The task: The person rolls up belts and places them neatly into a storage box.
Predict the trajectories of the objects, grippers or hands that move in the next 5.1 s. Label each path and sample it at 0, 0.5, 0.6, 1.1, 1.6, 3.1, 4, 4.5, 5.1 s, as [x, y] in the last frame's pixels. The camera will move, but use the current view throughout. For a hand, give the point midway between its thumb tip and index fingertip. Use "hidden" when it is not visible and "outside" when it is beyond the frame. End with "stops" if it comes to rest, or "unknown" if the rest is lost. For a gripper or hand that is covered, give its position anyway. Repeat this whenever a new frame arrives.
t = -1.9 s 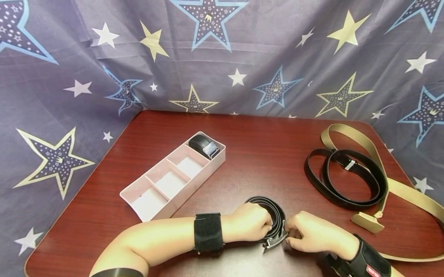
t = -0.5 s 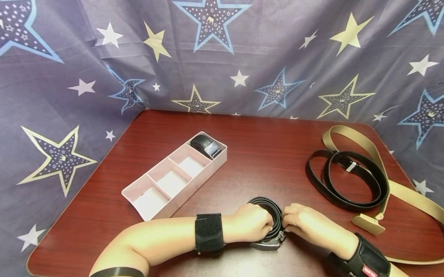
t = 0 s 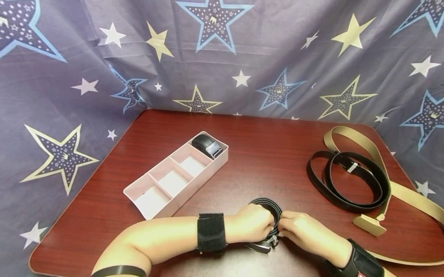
black leather belt with dark metal buckle: [264, 222] [265, 222] [265, 221] [263, 219] [263, 220] [257, 201] [259, 194] [257, 192] [240, 195]
left hand: [259, 227] [259, 227] [259, 227] [256, 244] [245, 237] [245, 216] [251, 207] [244, 202] [230, 175]
right hand: [271, 233] [266, 234] [266, 233] [265, 232] [264, 234] [266, 197] [252, 199] [249, 195] [237, 198]

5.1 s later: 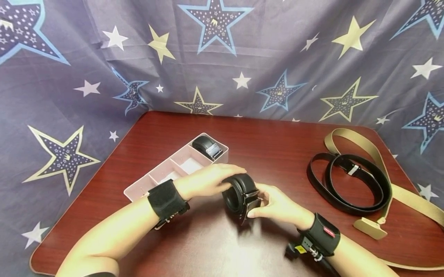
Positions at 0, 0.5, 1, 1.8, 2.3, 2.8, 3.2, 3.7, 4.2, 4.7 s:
black leather belt with dark metal buckle: [240, 196] [222, 164] [202, 151] [189, 151] [192, 156] [194, 160] stops
left hand: [230, 177] [206, 149] [185, 137] [175, 142] [178, 149] [180, 154] [180, 156] [181, 156] [220, 162] [261, 172]
right hand: [236, 199] [222, 167] [210, 159] [200, 165] [200, 166] [198, 172] [197, 173] [196, 175] [217, 172] [264, 177]

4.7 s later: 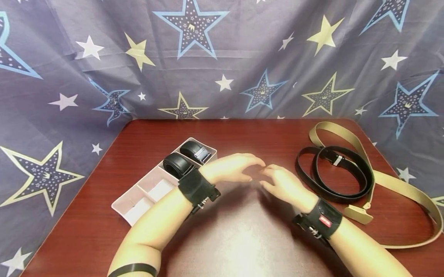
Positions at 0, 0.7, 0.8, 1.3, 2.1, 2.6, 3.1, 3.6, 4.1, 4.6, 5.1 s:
black leather belt with silver keeper: [336, 174] [336, 173] [336, 173] [336, 174] [308, 167] [278, 188] [268, 200] [268, 200] [267, 200] stops
left hand: [249, 172] [288, 176] [293, 176] [296, 178] [276, 179] [254, 207] [243, 228] [236, 194] [224, 186] [227, 187] [217, 186]
right hand: [252, 177] [304, 175] [307, 178] [309, 189] [290, 190] [270, 215] [261, 232] [276, 196] [295, 199] [294, 193] [294, 191]

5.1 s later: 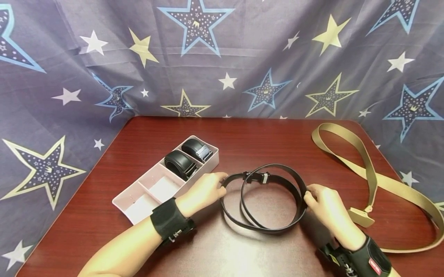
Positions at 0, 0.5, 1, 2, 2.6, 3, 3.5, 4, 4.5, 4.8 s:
black leather belt with silver keeper: [266, 199] [265, 202] [264, 208] [265, 208] [265, 208] [265, 208] [265, 208] [264, 209] [263, 209] [260, 209]
left hand: [218, 185] [229, 181] [236, 186] [238, 191] [238, 193] [245, 205] [246, 217] [248, 208] [243, 176] [235, 180]
right hand: [296, 192] [287, 192] [274, 189] [250, 224] [248, 238] [250, 237] [247, 231] stops

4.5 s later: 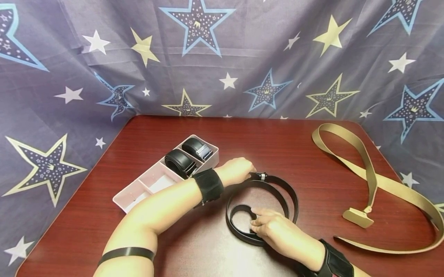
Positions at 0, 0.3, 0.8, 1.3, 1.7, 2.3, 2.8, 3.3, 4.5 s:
black leather belt with silver keeper: [262, 209] [259, 209] [257, 213] [254, 220] [255, 220] [250, 215] [252, 217] [251, 217] [253, 212]
left hand: [243, 175] [235, 180] [219, 200] [211, 218] [216, 227] [237, 245] [219, 236] [234, 242] [240, 230]

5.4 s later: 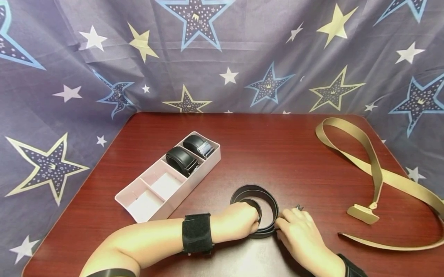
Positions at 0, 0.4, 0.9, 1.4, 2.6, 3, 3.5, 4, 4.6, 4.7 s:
black leather belt with silver keeper: [255, 211] [256, 211] [256, 213] [259, 216] [260, 220] [260, 223] [259, 224] [260, 220] stops
right hand: [266, 228] [270, 229] [274, 215] [275, 195] [265, 203] [257, 202] [268, 219] [266, 209] [258, 197] [258, 196]

